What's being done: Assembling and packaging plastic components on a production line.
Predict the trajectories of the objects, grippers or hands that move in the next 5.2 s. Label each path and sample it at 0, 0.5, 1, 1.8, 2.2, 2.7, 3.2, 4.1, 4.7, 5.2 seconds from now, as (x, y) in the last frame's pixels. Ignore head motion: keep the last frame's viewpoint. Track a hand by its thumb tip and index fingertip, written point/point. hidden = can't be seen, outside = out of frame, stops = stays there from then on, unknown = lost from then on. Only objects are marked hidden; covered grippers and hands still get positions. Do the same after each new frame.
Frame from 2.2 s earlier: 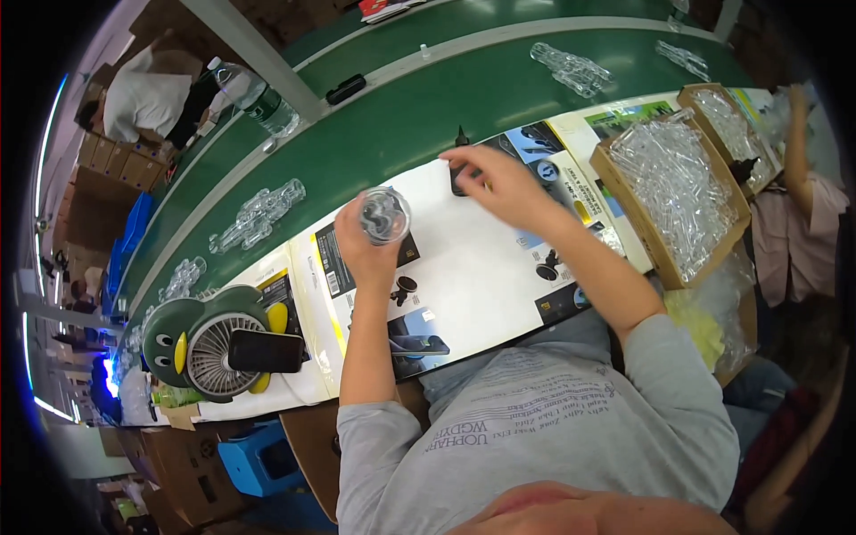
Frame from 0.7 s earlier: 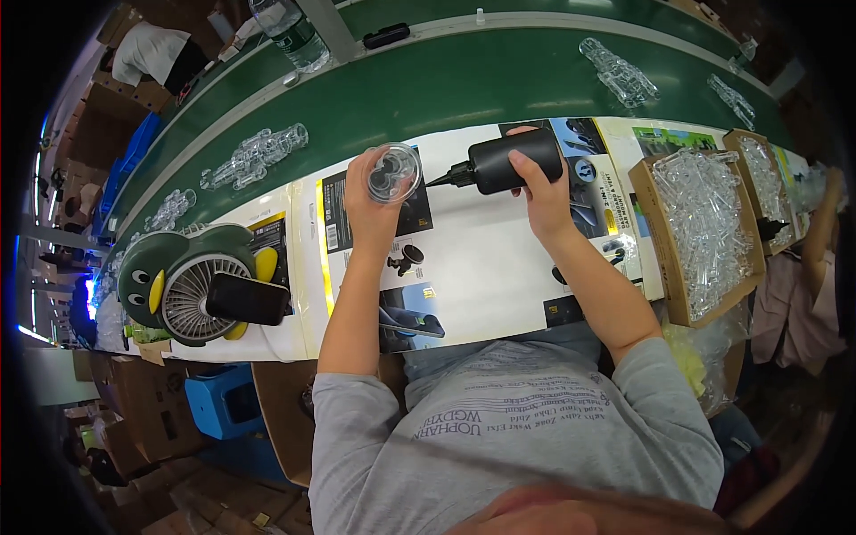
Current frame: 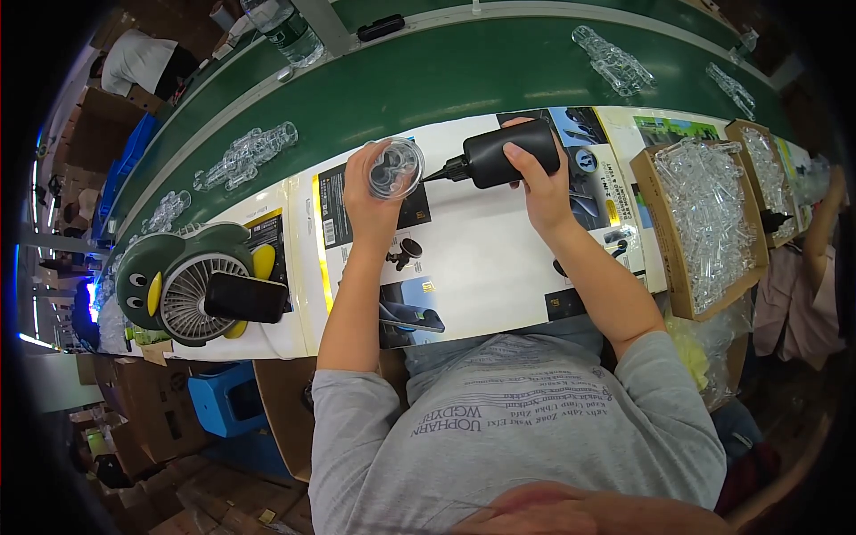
black glue bottle: (508, 152) (509, 151) (515, 146) (520, 139) (519, 141) (518, 140) (509, 150) (500, 162) stops
clear plastic legs piece with round rim: (393, 170) (393, 169) (394, 168) (399, 164) (398, 185) (404, 208) (409, 242) (412, 266) stops
left hand: (408, 171)/(388, 145) (408, 170)/(389, 145) (404, 171)/(385, 150) (387, 175)/(381, 146) (386, 178)/(391, 156) (395, 198)/(408, 182) (404, 228)/(420, 215) (417, 248)/(434, 248) (416, 249)/(432, 246) (408, 248)/(424, 241)

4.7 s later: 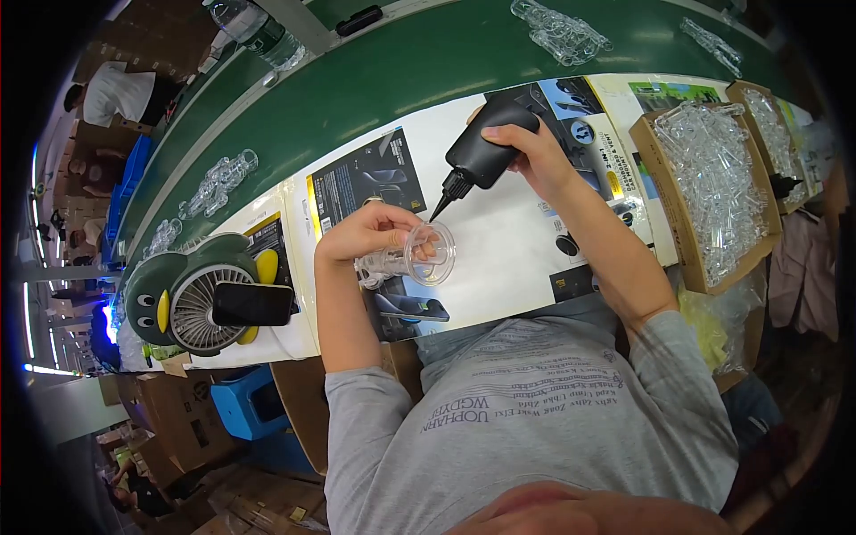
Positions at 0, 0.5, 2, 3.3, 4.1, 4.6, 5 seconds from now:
black glue bottle: (488, 144) (486, 143) (465, 136) stops
clear plastic legs piece with round rim: (408, 257) (404, 257) (573, 38) (467, 134) (444, 217) stops
clear plastic figure body with arms: (562, 33) (562, 33) (562, 33) (404, 107) (322, 184) (324, 195) (326, 193)
left hand: (411, 241)/(428, 236) (403, 240)/(420, 232) (380, 160)/(373, 133) (367, 140)/(400, 129) (269, 175)/(293, 142) (269, 179)/(299, 141) (271, 185)/(298, 144)
right hand: (489, 130)/(487, 129) (487, 131)/(488, 127) (547, 29)/(545, 31) (461, 167)/(446, 129) (426, 224)/(426, 219) stops

